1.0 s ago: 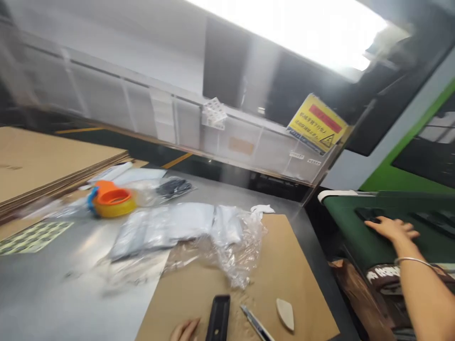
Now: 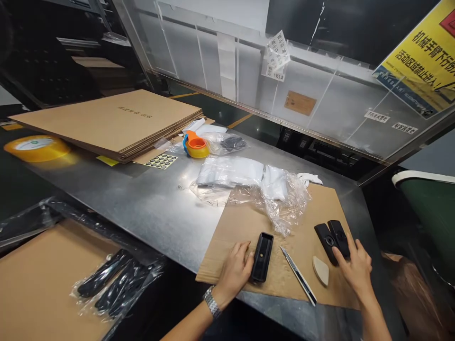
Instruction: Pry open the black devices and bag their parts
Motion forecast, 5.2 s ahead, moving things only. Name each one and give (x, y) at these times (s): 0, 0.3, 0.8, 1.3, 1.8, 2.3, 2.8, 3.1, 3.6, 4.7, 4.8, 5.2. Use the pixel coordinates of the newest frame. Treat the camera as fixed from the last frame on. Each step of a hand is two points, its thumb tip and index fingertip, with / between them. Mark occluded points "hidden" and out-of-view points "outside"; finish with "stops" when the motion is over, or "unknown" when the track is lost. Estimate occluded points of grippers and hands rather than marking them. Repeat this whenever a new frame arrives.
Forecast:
black plastic device shell: (262, 258) (264, 260) (274, 292) (278, 305) (278, 320) outside (266, 328) (267, 323) (270, 325) (263, 250) (264, 248) (262, 256)
silver utility knife: (299, 276) (293, 268) (297, 272) stops
small clear plastic bag: hidden hidden hidden hidden hidden hidden hidden hidden hidden (281, 189) (281, 189) (281, 202)
left hand: (251, 254)/(254, 244) (256, 258)/(260, 262) (269, 287)/(269, 281) (272, 306)/(269, 295) (272, 320)/(267, 308) outside/(263, 339) (262, 332)/(271, 297) (263, 328)/(273, 294) (270, 331)/(278, 304) (259, 242)/(259, 230) (258, 237)/(259, 227) (279, 215)/(282, 212)
right hand: (335, 248)/(344, 236) (291, 279)/(292, 263) (283, 288)/(274, 273) (288, 305)/(280, 279) (288, 319)/(279, 289) outside/(277, 313) (281, 328)/(282, 293) (280, 323)/(279, 293) (284, 328)/(283, 310) (281, 198)/(283, 195) (281, 199)/(283, 196) (282, 204)/(283, 203)

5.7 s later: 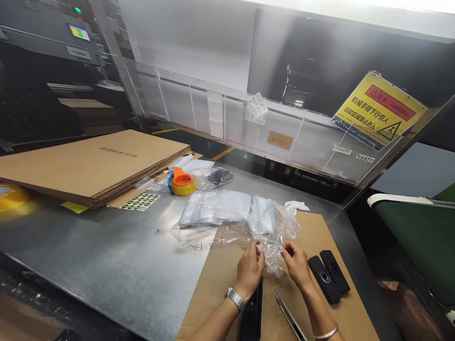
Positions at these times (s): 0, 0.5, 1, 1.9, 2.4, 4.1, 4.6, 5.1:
black plastic device shell: (252, 311) (253, 309) outside (238, 310) outside hidden hidden hidden
black plastic device shell: (324, 279) (324, 279) (324, 279) (324, 279) (324, 279) (319, 277) (271, 310) outside
beige wedge-shaped pad: (320, 317) (320, 317) (320, 317) (320, 317) (320, 317) (320, 317) (319, 326) (317, 336)
small clear plastic bag: (271, 249) (234, 248) (236, 269) (238, 299) (184, 325) hidden hidden hidden
left hand: (262, 251)/(265, 247) (231, 267)/(237, 261) (232, 279)/(237, 274) (245, 329)/(253, 325) (152, 303)/(172, 305) unknown
right hand: (279, 249)/(277, 254) (259, 307)/(264, 308) outside (257, 314)/(255, 303) (203, 300)/(203, 302) (321, 281)/(326, 279) (304, 334)/(296, 314) (319, 332)/(313, 328)

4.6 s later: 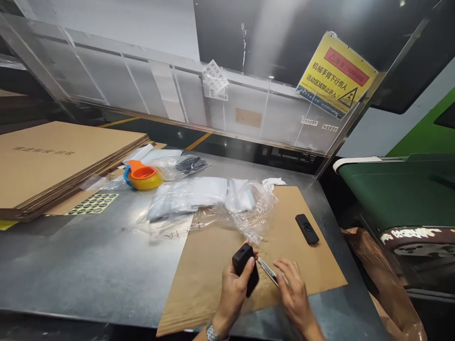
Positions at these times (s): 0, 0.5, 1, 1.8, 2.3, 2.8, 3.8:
black plastic device shell: (245, 269) (240, 300) (232, 316) (230, 312) (212, 313) (218, 322) (219, 307)
beige wedge-shaped pad: (292, 272) (291, 279) (239, 309) (239, 305) (238, 340) (223, 289) outside
left hand: (254, 261)/(250, 246) (247, 303)/(253, 280) (251, 324)/(251, 302) (240, 322)/(243, 302) (211, 267)/(219, 277) (223, 284)/(237, 291) (221, 273)/(235, 291)
right hand: (278, 280)/(272, 267) (292, 276)/(288, 274) outside/(239, 284) (246, 326)/(241, 278) outside/(241, 311) (231, 304)/(228, 275) outside/(223, 325)

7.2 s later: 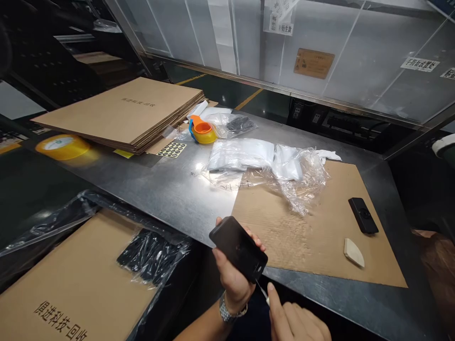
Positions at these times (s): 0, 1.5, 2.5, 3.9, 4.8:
black plastic device shell: (238, 248) (253, 251) (256, 252) (274, 260) (283, 291)
silver utility knife: (266, 296) (285, 290) (289, 287) (310, 272) (309, 253)
left hand: (217, 247)/(222, 220) (237, 231)/(257, 226) (244, 231)/(262, 229) (269, 236)/(285, 251) (281, 255)/(292, 271)
right hand: (284, 301)/(270, 285) (290, 299)/(285, 277) (295, 296)/(288, 290) (290, 270)/(293, 280) (293, 257)/(291, 245)

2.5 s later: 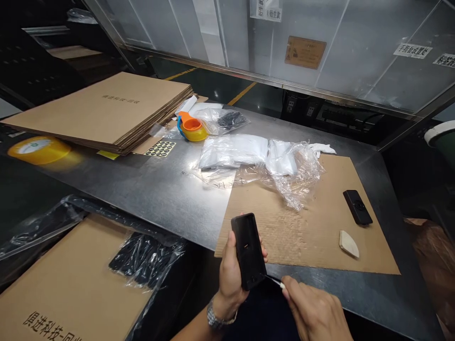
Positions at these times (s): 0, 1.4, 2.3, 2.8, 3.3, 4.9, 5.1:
black plastic device shell: (249, 250) (269, 257) (279, 288) (273, 278) (272, 271) (272, 245) (274, 230)
silver utility knife: (282, 285) (305, 269) (311, 253) (324, 249) (304, 262) (329, 225) (321, 217)
left hand: (236, 230)/(256, 226) (263, 233)/(280, 247) (276, 252)/(287, 266) (270, 246)/(285, 267) (263, 245)/(273, 246) (273, 225)/(273, 219) (273, 214)/(273, 207)
right hand: (290, 292)/(283, 286) (285, 267)/(288, 276) (287, 253)/(286, 241) (298, 246)/(295, 253) (278, 269)/(284, 266) (318, 224)/(316, 225) (319, 221)/(316, 221)

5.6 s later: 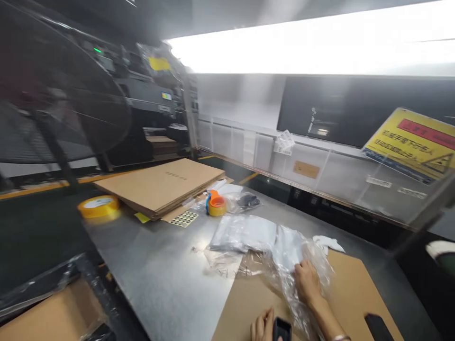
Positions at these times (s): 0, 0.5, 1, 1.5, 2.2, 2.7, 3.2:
small clear plastic bag: (294, 254) (294, 258) (304, 265) (310, 272) (287, 299) (264, 327) (258, 337)
right hand: (299, 270)/(296, 274) (298, 267)/(298, 276) (313, 270)/(311, 273) (312, 280)/(314, 287) (301, 340)/(299, 335) outside outside

